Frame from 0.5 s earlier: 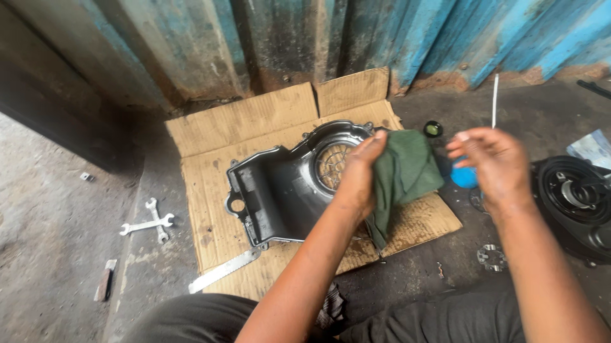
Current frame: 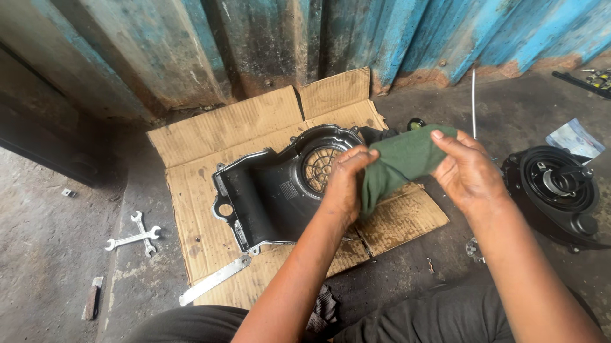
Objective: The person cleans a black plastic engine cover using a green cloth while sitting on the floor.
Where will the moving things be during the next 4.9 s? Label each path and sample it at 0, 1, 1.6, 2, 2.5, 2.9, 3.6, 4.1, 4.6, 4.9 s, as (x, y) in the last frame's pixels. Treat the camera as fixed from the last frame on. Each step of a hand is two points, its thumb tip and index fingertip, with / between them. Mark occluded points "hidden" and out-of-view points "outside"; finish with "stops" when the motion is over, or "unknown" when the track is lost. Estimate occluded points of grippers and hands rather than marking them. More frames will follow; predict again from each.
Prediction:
green cloth: (401, 160) (420, 165) (466, 172) (474, 156) (419, 155) (361, 171) (323, 221) (515, 146) (370, 188) (355, 239)
black plastic engine cover with round grille: (284, 189) (284, 189) (284, 189) (300, 197) (297, 177) (300, 179) (312, 179) (301, 178) (295, 180) (293, 178)
left hand: (375, 152)/(362, 166) (496, 267)/(533, 193) (254, 197)/(232, 198) (240, 211)/(231, 217) (236, 158)/(223, 153) (258, 172)/(245, 165) (261, 165)/(250, 157) (246, 163)/(237, 156) (254, 168)/(247, 153) (253, 169)/(238, 144)
right hand: (435, 134)/(429, 132) (400, 191)/(387, 190) (450, 145)/(444, 140) (451, 137)/(450, 132) (397, 152)/(394, 141) (367, 205)/(368, 204) (324, 218)/(334, 224) (533, 123)/(538, 112) (367, 199)/(360, 190) (350, 239)/(345, 224)

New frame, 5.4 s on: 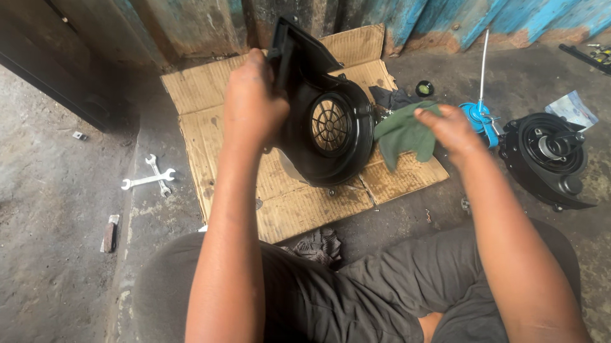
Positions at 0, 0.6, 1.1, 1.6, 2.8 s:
green cloth: (406, 133) (444, 148) (449, 149) (474, 105) (447, 165)
left hand: (274, 91)/(265, 73) (272, 91)/(263, 80) (267, 89)/(258, 77) (259, 87)/(249, 64) (271, 90)/(267, 65)
right hand: (415, 119)/(418, 120) (383, 158)/(384, 145) (388, 149)/(387, 145) (574, 81)/(582, 79) (367, 141)/(362, 135)

